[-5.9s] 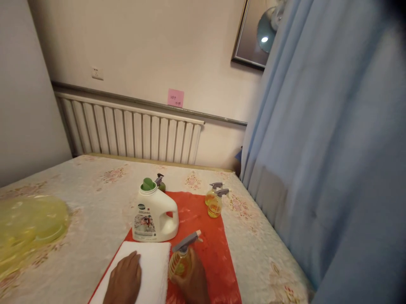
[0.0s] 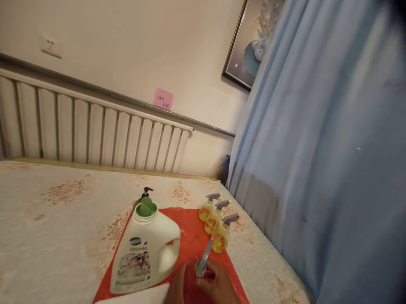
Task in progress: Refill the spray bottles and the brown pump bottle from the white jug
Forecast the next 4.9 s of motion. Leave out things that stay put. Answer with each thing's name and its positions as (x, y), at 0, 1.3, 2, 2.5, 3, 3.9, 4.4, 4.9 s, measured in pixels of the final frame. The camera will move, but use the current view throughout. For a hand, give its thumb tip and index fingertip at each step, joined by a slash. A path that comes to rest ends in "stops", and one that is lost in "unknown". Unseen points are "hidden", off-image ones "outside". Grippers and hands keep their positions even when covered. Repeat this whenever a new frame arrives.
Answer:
clear pink spray bottle body: (193, 287) outside outside outside outside outside stops
grey and green spray head with tube: (204, 260) (206, 272) (203, 273) (202, 273) (202, 274) (200, 282) (204, 286) (205, 288)
left hand: outside/(185, 265) outside/(191, 277) outside/(192, 276) outside/(192, 276) outside/(193, 276) outside/(196, 281) outside/(193, 276) unknown
right hand: (202, 283)/(194, 272) (199, 291)/(199, 281) (201, 294)/(199, 278) (200, 288)/(200, 270) (200, 297)/(200, 275) (198, 294)/(199, 283) (199, 291)/(198, 270) (199, 296)/(199, 282)

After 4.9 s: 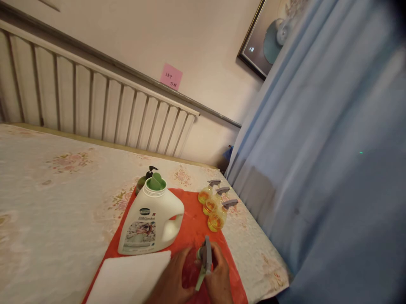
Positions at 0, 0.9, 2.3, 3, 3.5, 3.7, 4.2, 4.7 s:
grey and green spray head with tube: (206, 256) (205, 257) (244, 229) (246, 229) (250, 228) (251, 228) (248, 228) (251, 224)
right hand: (200, 261)/(200, 250) (199, 258)/(199, 246) (231, 226)/(232, 222) (235, 226)/(237, 219) (239, 225)/(241, 220) (239, 225)/(241, 221) (236, 224)/(235, 220) (240, 221)/(240, 217)

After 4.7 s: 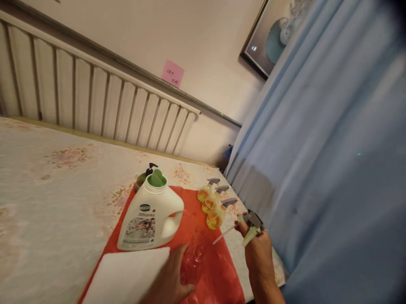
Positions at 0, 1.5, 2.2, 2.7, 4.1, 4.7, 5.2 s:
grey and green spray head with tube: (251, 222) (196, 236) stops
white jug with green spout: (150, 217) (151, 217) (154, 202) (216, 206) (266, 272) (269, 275) (270, 275)
right hand: (239, 219)/(239, 215) (178, 219)/(177, 207) (169, 200)/(171, 194) (227, 199)/(229, 197) (270, 258)/(252, 238) (272, 263)/(252, 243) (270, 261)/(250, 241)

